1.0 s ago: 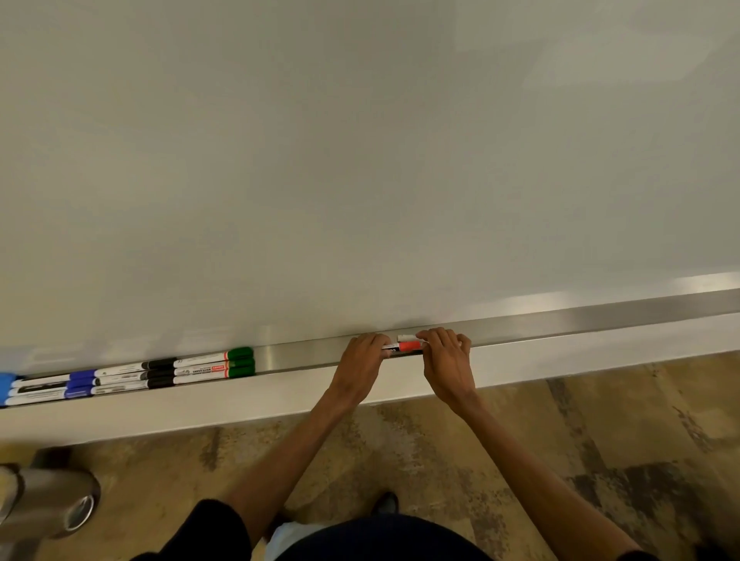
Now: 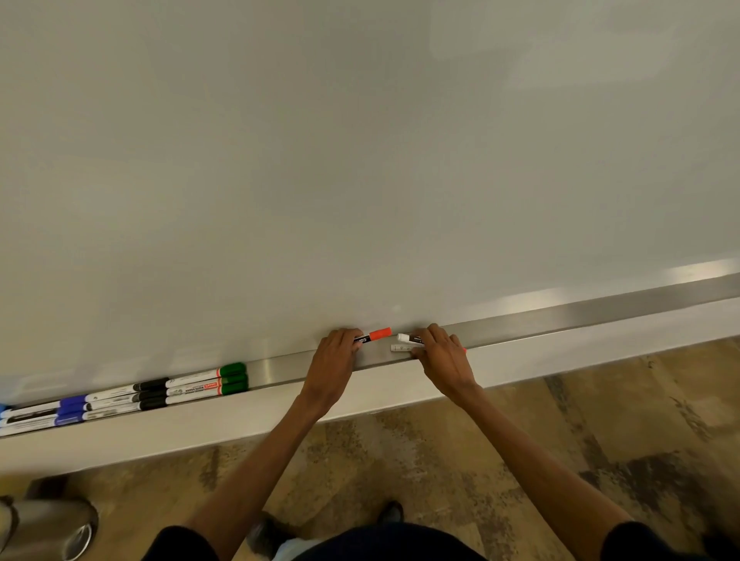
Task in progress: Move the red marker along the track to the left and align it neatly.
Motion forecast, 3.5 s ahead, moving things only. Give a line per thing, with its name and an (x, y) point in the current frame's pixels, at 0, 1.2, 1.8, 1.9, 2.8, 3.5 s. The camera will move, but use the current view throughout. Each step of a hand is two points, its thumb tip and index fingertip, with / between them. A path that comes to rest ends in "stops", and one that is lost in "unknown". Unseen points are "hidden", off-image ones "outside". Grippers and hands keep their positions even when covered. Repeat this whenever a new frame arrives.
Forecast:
red-capped marker with black label: (365, 338) (189, 373) (225, 360) (244, 359) (282, 371) (269, 372)
red-capped marker with white end and black label: (423, 341) (281, 377) (304, 368) (319, 366) (344, 363) (268, 361)
red-capped marker with pale barrel: (415, 348) (275, 382) stops
left hand: (354, 345)/(360, 336) (174, 384)/(180, 374) (213, 368)/(221, 359) (233, 366)/(241, 356) (265, 378)/(278, 356) (194, 382)/(196, 364)
right hand: (419, 350)/(416, 339) (275, 378)/(270, 371) (302, 372)/(293, 362) (317, 370)/(311, 360) (348, 371)/(345, 369) (289, 386)/(269, 362)

